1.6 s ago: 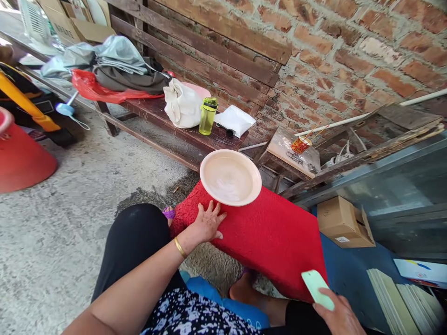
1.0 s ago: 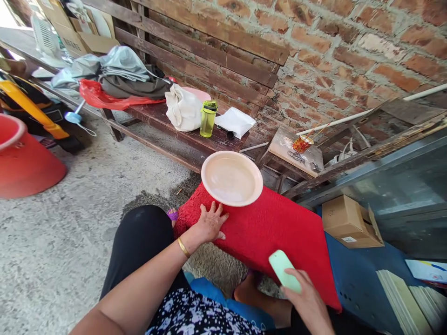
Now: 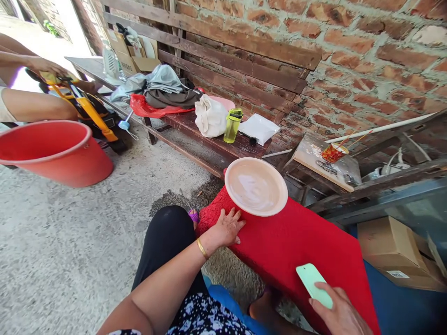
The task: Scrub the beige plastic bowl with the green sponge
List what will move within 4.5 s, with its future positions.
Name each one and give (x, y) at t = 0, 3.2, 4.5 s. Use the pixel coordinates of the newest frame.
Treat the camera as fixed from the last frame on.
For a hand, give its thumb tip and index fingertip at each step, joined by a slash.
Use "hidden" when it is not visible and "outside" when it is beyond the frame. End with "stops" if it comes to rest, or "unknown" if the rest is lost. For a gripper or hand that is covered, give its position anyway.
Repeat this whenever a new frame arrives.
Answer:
mint green scrub brush: (314, 286) (283, 239) (346, 282)
left hand: (240, 244)/(246, 223) (245, 235)/(245, 214) (241, 232)/(245, 215)
right hand: (312, 292)/(310, 282) (276, 245)/(279, 238) (336, 279)/(338, 276)

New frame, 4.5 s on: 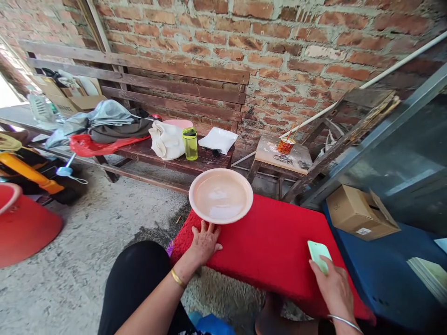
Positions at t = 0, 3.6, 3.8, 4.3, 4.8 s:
mint green scrub brush: (321, 257) hidden (220, 249) (223, 250) (249, 256)
left hand: (219, 246)/(221, 227) (193, 212)/(190, 208) (201, 215)/(196, 209) (199, 214)/(193, 210) (200, 213)/(194, 214)

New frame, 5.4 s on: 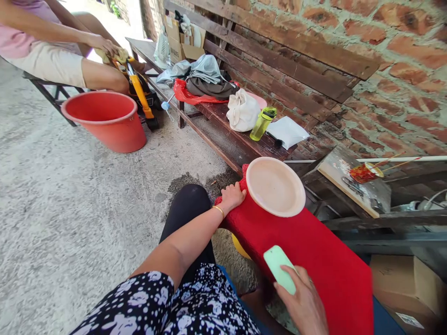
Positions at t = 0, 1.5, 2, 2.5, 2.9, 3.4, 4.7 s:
mint green scrub brush: (281, 269) (313, 276) (290, 253) (292, 254) (272, 241) (323, 283) (295, 261)
right hand: (281, 284)/(279, 270) (311, 282)/(312, 276) (287, 262)/(287, 254) (289, 262)/(290, 254) (269, 251)/(269, 241) (319, 288)/(321, 282) (342, 233)/(356, 227)

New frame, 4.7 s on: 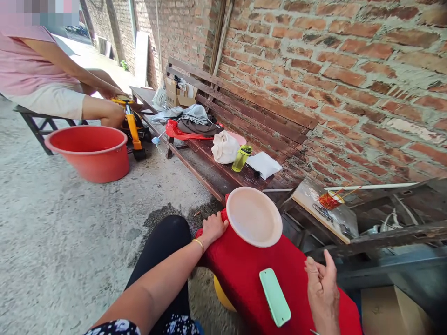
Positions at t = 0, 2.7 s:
right hand: (310, 257)/(324, 250) (269, 306)/(277, 300)

